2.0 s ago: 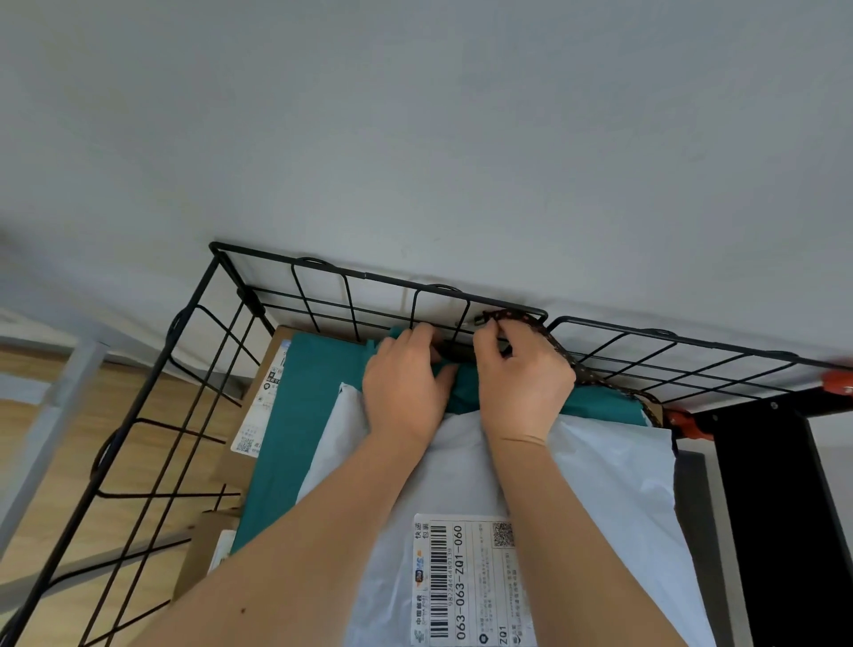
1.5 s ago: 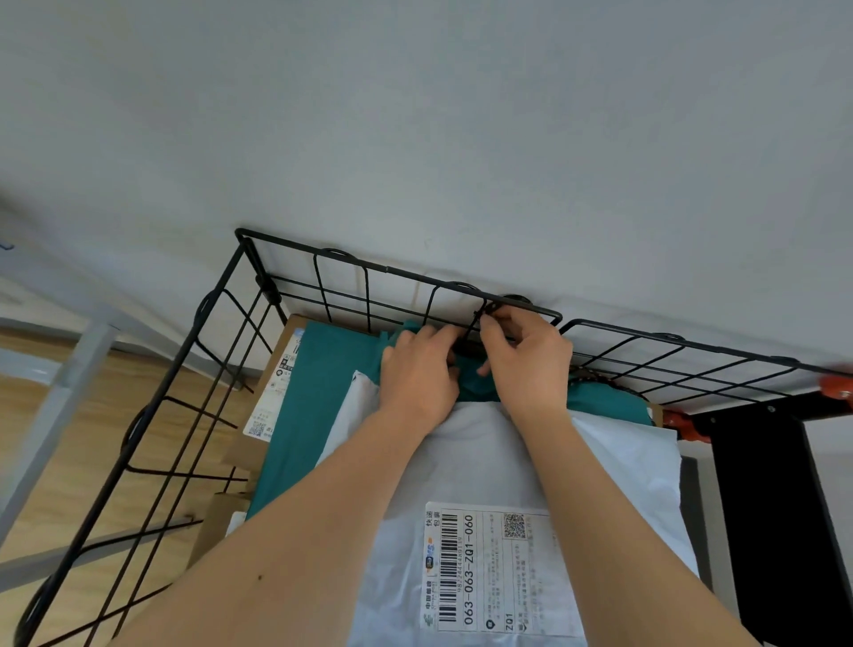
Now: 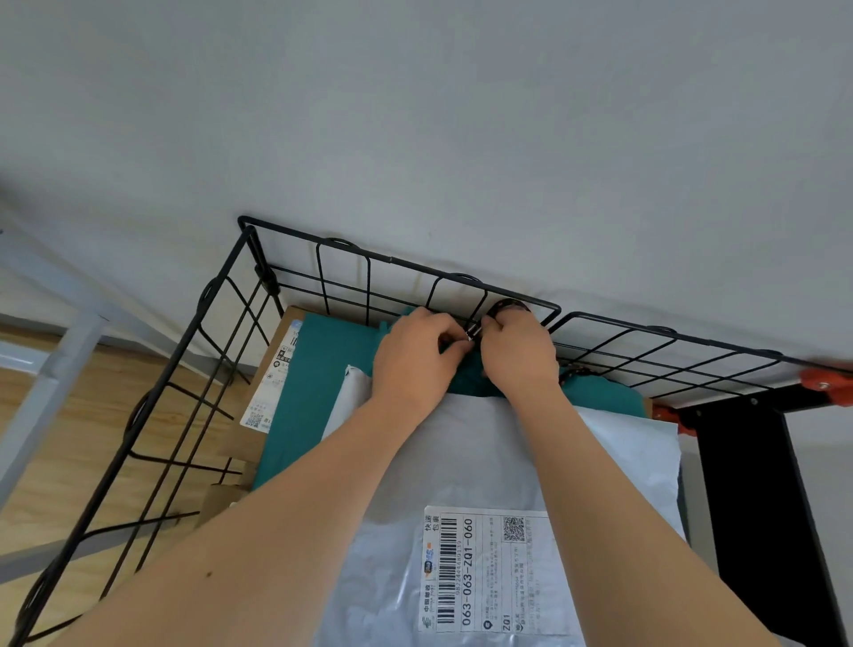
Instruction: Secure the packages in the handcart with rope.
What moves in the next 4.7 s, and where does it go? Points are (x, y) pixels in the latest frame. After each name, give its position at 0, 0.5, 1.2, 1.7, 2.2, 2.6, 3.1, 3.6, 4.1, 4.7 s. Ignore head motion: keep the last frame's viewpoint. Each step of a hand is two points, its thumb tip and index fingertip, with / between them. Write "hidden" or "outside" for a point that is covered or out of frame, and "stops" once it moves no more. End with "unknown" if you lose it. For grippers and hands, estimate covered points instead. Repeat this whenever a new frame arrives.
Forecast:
black and red bungee cord with metal hooks: (501, 308) (499, 326) (593, 372) (666, 486) (704, 619) outside (649, 634) (509, 573) (467, 520) (463, 511)
left hand: (468, 336)/(465, 334) (466, 339)/(459, 350) (453, 429)/(447, 457) outside outside outside outside outside outside outside
right hand: (485, 314)/(485, 337) (516, 318)/(520, 323) (767, 346)/(772, 363) (772, 598)/(759, 646) outside outside outside outside outside outside

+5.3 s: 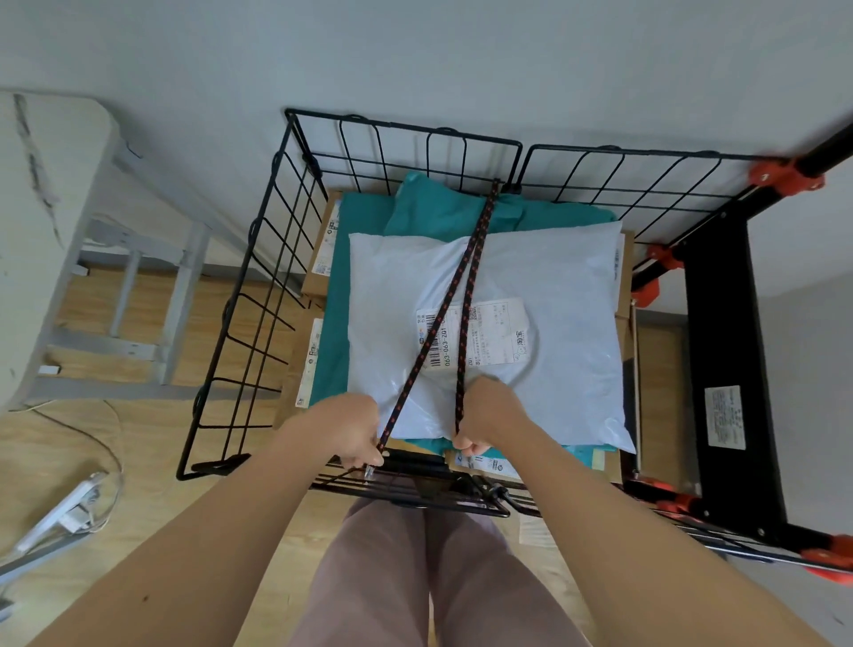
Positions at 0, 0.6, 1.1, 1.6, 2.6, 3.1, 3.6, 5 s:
black and red bungee cord with metal hooks: (468, 296) (529, 312) (532, 317) (535, 317) (533, 312) (536, 316) stops
left hand: (382, 455)/(360, 459) (507, 434)/(506, 439) (528, 427)/(532, 440) (528, 425)/(531, 440) (520, 432)/(522, 446) (527, 437)/(525, 446) (521, 437)/(524, 447) (407, 305)/(370, 302)
right hand: (465, 446)/(469, 443) (582, 482)/(591, 479) (592, 475)/(588, 471) (594, 468)/(595, 456) (594, 478)/(587, 456) (586, 483)/(589, 474) (559, 481)/(568, 484) (597, 341)/(612, 317)

